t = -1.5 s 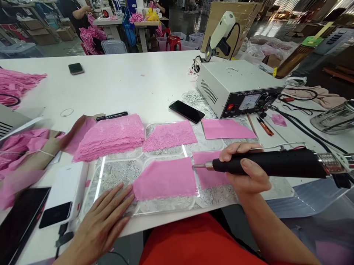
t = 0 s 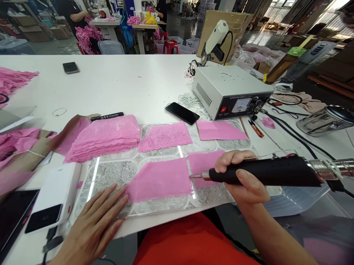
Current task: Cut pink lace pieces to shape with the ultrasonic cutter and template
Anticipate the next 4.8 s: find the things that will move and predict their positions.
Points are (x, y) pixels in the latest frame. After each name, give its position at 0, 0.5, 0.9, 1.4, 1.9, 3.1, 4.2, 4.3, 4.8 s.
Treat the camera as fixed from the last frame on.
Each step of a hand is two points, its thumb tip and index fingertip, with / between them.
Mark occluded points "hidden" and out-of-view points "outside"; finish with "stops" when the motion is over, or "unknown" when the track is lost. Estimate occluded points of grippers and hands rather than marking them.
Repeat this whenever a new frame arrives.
black ultrasonic cutter handpiece: (278, 172) (270, 146) (266, 145) (265, 143) (330, 153) (319, 151) (289, 147) (288, 149) (265, 151)
left hand: (119, 216)/(130, 198) (199, 201)/(203, 184) (204, 202)/(205, 184) (203, 200)/(205, 183) (199, 196)/(205, 182) (199, 196)/(205, 182) (203, 203)/(204, 184) (203, 204)/(204, 186) (204, 207)/(204, 187)
right hand: (241, 170)/(238, 163) (232, 144)/(233, 139) (229, 143)/(230, 138) (230, 142)/(231, 137) (286, 145)/(286, 141) (276, 145)/(276, 141) (252, 144)/(253, 141) (252, 146)/(251, 141) (235, 150)/(234, 145)

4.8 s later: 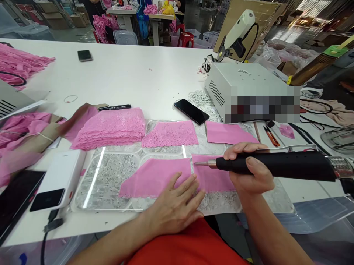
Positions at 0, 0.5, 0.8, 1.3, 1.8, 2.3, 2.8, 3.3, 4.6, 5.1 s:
black ultrasonic cutter handpiece: (285, 165) (289, 162) (309, 175) (308, 175) outside outside outside outside outside outside
pink layered fabric and lace panel: (216, 175) (216, 175) (216, 175) (216, 175) (216, 175) (216, 175) (216, 175) (216, 175) (210, 165) (217, 176)
left hand: (203, 213)/(205, 192) (202, 212)/(204, 192) (203, 211)/(203, 192) (202, 210)/(203, 192) (205, 208)/(209, 189) (202, 202)/(207, 187) (202, 202)/(207, 188) (195, 198)/(205, 186) (241, 177)/(247, 181) (256, 182)/(258, 184)
right hand: (247, 159)/(247, 152) (246, 159)/(245, 153) (258, 170)/(256, 162) (258, 173)/(257, 166) (346, 181)/(346, 175) (322, 170)/(324, 166) (346, 181)/(347, 175) (351, 184)/(353, 180) outside outside

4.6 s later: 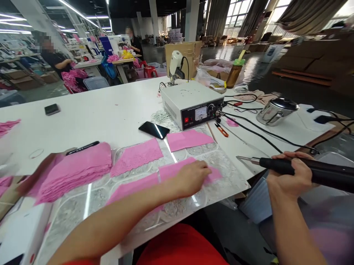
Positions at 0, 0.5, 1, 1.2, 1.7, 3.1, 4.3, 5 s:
black ultrasonic cutter handpiece: (315, 172) (289, 178) (189, 192) stops
pink layered fabric and lace panel: (180, 174) (189, 181) (144, 193) (142, 196) (138, 201) (76, 169) stops
pink lace piece: (137, 156) (137, 156) (137, 156) (137, 156) (137, 156) (134, 161) (132, 186) (132, 203)
left hand: (200, 175)/(208, 177) (214, 175)/(214, 177) (113, 202)/(117, 198) (104, 216)/(107, 216) (92, 242)/(99, 238) (110, 180)/(114, 182) (86, 216)/(88, 223) (115, 177)/(118, 180)
right hand: (290, 162)/(297, 157) (284, 166)/(294, 163) (209, 203)/(207, 199) (166, 207)/(158, 207) (161, 213)/(154, 211) (141, 163)/(139, 165) (148, 191)/(143, 195) (128, 172)/(129, 176)

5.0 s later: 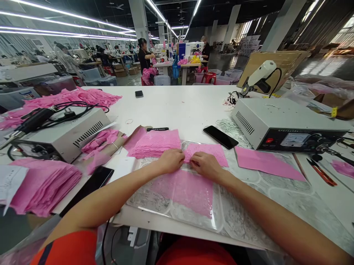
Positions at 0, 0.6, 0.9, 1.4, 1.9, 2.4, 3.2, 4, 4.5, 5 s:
pink lace piece: (209, 153) (208, 153) (207, 154) (209, 154) (200, 154) (226, 141) (280, 182) (271, 205) (264, 204) (264, 204)
plain pink fabric piece: (267, 163) (267, 163) (267, 163) (267, 163) (267, 163) (267, 163) (267, 163) (267, 163) (259, 157) (259, 157)
left hand: (181, 160)/(180, 163) (183, 164)/(182, 162) (186, 161)/(184, 158) (186, 160)/(185, 155) (188, 157)/(184, 157) (221, 152)/(215, 151) (240, 171)/(237, 174) (245, 206)/(247, 209) (247, 159)/(245, 153) (251, 159)/(249, 154)
right hand: (192, 161)/(191, 165) (191, 159)/(188, 162) (191, 158)/(190, 163) (187, 159)/(187, 159) (202, 146)/(202, 148) (239, 131)/(241, 132) (324, 196)/(321, 204) (324, 232)/(329, 238) (278, 166)/(272, 166) (273, 165)/(267, 163)

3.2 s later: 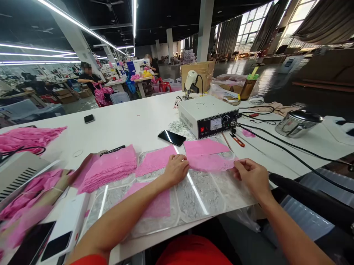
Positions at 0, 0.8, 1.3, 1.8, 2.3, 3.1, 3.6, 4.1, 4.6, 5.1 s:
pink lace piece: (210, 163) (212, 183) (210, 183) (210, 183) (210, 183) hidden hidden hidden hidden hidden
plain pink fabric piece: (205, 147) (205, 147) (200, 147) (200, 147) (204, 150) (213, 182) stops
left hand: (188, 165)/(188, 168) (191, 194)/(195, 195) (193, 152)/(192, 147) (195, 152)/(194, 148) (193, 160)/(189, 162) (193, 192)/(192, 199) stops
right hand: (233, 161)/(234, 167) (243, 186)/(246, 189) (212, 149)/(209, 151) (207, 151)/(205, 150) (217, 159)/(215, 161) (235, 190)/(228, 190) (240, 180)/(240, 183) (239, 174)/(240, 177) (237, 177)/(236, 180) (204, 197)/(205, 203)

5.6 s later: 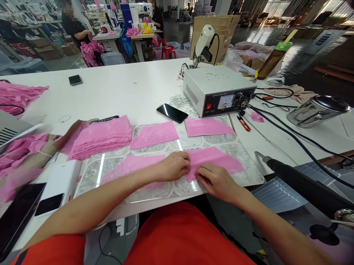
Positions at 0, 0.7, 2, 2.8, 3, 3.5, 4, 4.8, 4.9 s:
plain pink fabric piece: (212, 160) (212, 161) (151, 164) (148, 175) (147, 174) (143, 175) (141, 172) (135, 164) (135, 164)
plain pink fabric piece: hidden hidden (216, 162) (216, 162) (216, 162) (216, 162) (216, 162) (207, 160) (207, 161)
left hand: (187, 169)/(188, 175) (187, 174)/(188, 177) (153, 146)/(160, 161) (135, 170)/(142, 165) (130, 167)/(140, 162) (121, 170)/(135, 159) (113, 172)/(133, 164) (190, 174)/(203, 170) (190, 174)/(203, 168)
right hand: (199, 174)/(198, 178) (200, 172)/(200, 177) (159, 161)/(154, 163) (176, 183)/(175, 186) (171, 182)/(170, 186) (167, 162)/(164, 164) (161, 158)/(161, 161) (244, 161)/(237, 158) (245, 161)/(239, 158)

